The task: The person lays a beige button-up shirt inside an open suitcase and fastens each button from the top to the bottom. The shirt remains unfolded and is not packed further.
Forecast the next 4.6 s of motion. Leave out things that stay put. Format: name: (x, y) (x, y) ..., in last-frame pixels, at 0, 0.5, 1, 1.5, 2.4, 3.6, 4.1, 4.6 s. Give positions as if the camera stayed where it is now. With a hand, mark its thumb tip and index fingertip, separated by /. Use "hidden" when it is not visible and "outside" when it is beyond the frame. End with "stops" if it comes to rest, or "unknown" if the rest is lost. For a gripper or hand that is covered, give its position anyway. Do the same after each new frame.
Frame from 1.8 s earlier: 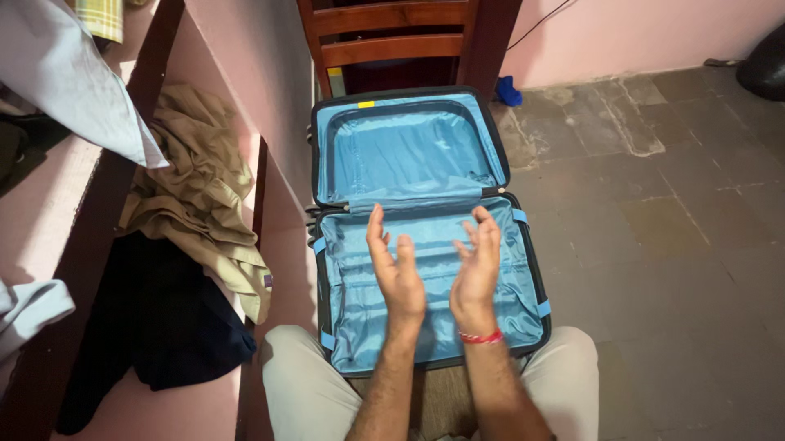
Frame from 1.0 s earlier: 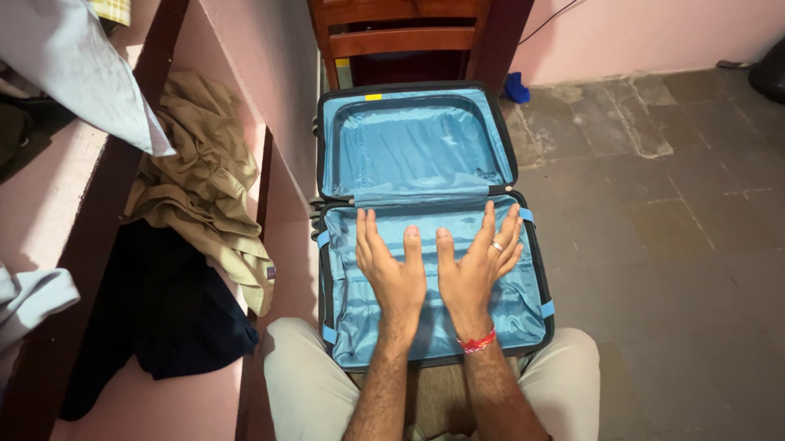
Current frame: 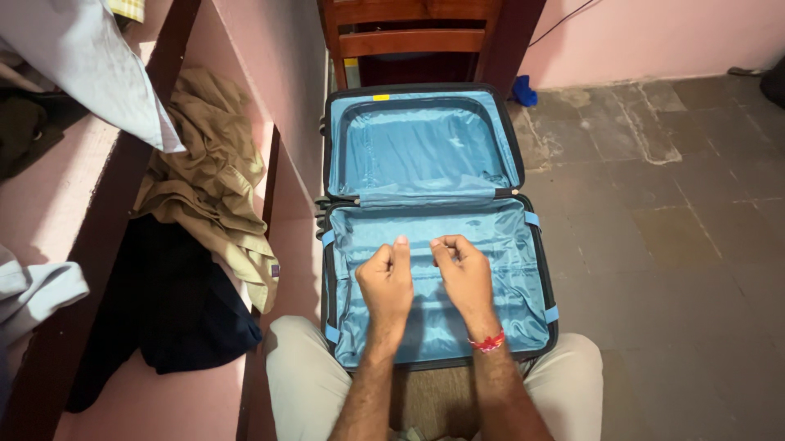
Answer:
beige button-up shirt: (206, 181) (206, 181) (206, 181) (206, 181) (227, 198) (287, 164) (369, 237) (439, 260)
left hand: (402, 239)/(396, 274) (340, 324)/(335, 324) (271, 350)/(241, 339) (278, 339)/(259, 327) (219, 206)/(203, 217) (202, 223)/(205, 206) (313, 191)/(347, 184) (395, 222)/(404, 217)
right hand: (435, 244)/(435, 247) (450, 246)/(446, 249) (419, 249)/(414, 251) (365, 269)/(359, 267) (250, 223)/(254, 214) (305, 161)/(287, 147) (412, 237)/(463, 173) (541, 221)/(537, 208)

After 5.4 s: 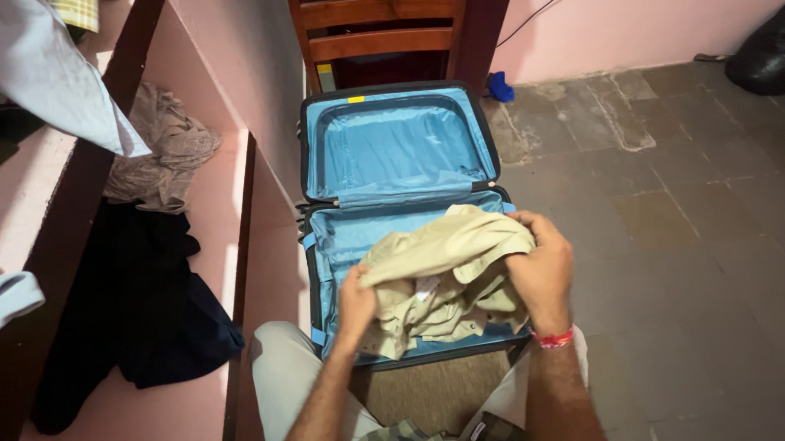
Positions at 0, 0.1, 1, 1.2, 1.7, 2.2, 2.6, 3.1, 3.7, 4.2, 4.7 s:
beige button-up shirt: (444, 269) (434, 275) (425, 275) (419, 277) (419, 282) (447, 277) (457, 280) (477, 338) (445, 320) (443, 318) (441, 283)
left hand: (364, 277)/(370, 263) (356, 267)/(362, 264) (416, 291)/(392, 239) (423, 302)/(411, 271) (340, 273)/(344, 266) (379, 300)/(377, 277) (309, 291)/(303, 283) (278, 344)/(265, 330) (433, 376)/(444, 363) (429, 296)/(431, 280) (382, 259)/(376, 260)
right hand: (510, 242)/(513, 216) (519, 237)/(521, 214) (441, 270)/(444, 249) (438, 259)/(442, 226) (466, 266)/(456, 247) (496, 266)/(498, 234) (572, 267)/(579, 253) (598, 244)/(585, 235) (539, 242)/(522, 226) (488, 280)/(478, 245) (486, 264)/(569, 251)

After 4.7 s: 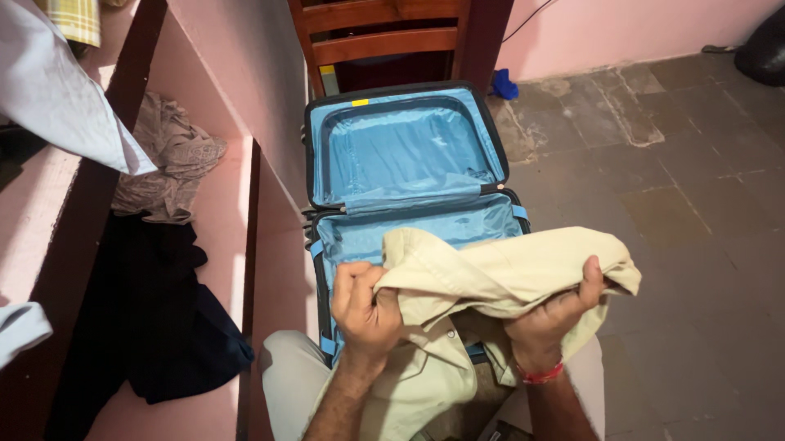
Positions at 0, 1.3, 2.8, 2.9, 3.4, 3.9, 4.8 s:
beige button-up shirt: (460, 300) (417, 240) (413, 262) (412, 262) (413, 261) (417, 209) (426, 232)
left hand: (393, 271)/(387, 271) (282, 202)/(281, 187) (402, 349)/(386, 348) (383, 331)/(371, 331) (310, 205)/(294, 197) (295, 151)/(286, 145) (385, 321)/(367, 319)
right hand: (500, 273)/(588, 259) (476, 134)/(525, 74) (447, 323)/(437, 310) (456, 302)/(452, 292) (490, 205)/(499, 198) (499, 133)/(504, 108) (527, 264)/(535, 258)

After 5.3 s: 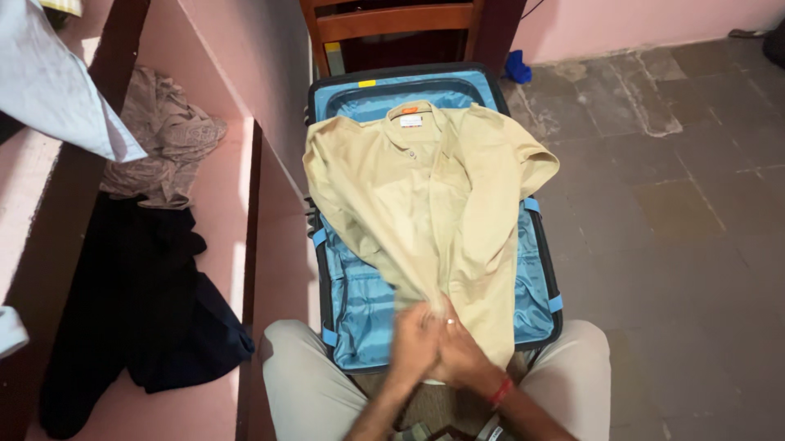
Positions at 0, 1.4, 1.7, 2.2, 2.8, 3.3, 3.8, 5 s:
left hand: (438, 318)/(441, 317) (373, 255)/(376, 248) (362, 276)/(361, 266) (433, 294)/(390, 262) (416, 301)/(420, 269) (371, 296)/(378, 278) (383, 282)/(378, 268) (406, 283)/(395, 259)
right hand: (424, 358)/(430, 317) (415, 329)/(426, 298) (421, 295)/(427, 254) (455, 239)/(452, 227) (455, 244)/(448, 247) (427, 262)/(424, 260) (419, 271)/(413, 270) (435, 277)/(425, 268)

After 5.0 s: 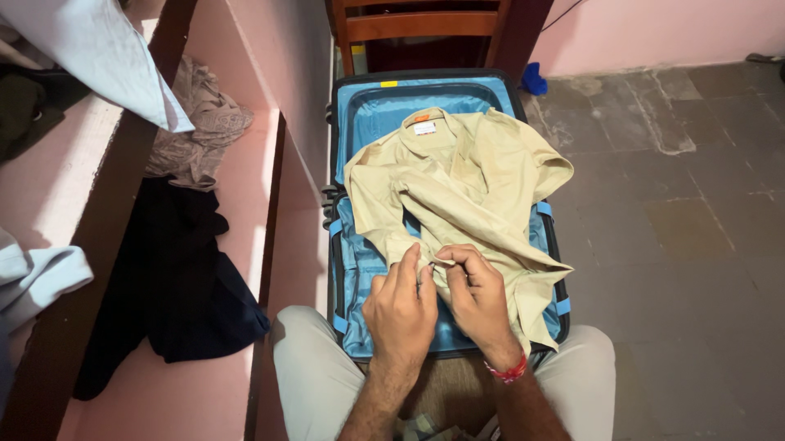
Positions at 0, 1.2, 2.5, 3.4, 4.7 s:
beige button-up shirt: (460, 203) (459, 205) (462, 200) (455, 200) (426, 208)
left hand: (426, 269)/(416, 245) (429, 278)/(437, 259) (397, 282)/(398, 257) (410, 350)/(408, 346) (418, 254)/(405, 228)
right hand: (453, 266)/(443, 257) (446, 287)/(452, 276) (457, 279)/(462, 256) (549, 159)/(541, 147) (442, 283)/(430, 264)

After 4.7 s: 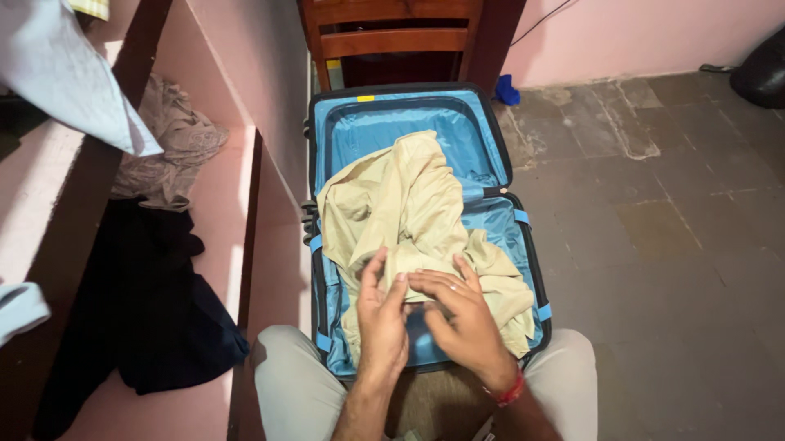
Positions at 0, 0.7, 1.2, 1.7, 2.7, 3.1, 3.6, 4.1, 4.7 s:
left hand: (404, 273)/(390, 246) (421, 290)/(399, 265) (435, 317)/(415, 275) (400, 290)/(392, 286) (428, 310)/(428, 318) (433, 319)/(433, 320) (432, 313)/(429, 303) (433, 308)/(430, 306) (428, 306)/(425, 304)
right hand: (429, 303)/(416, 285) (457, 281)/(456, 275) (460, 289)/(460, 276) (446, 301)/(447, 293) (460, 324)/(442, 311) (460, 320)/(445, 306) (449, 319)/(445, 304) (446, 316)/(441, 298) (440, 319)/(434, 301)

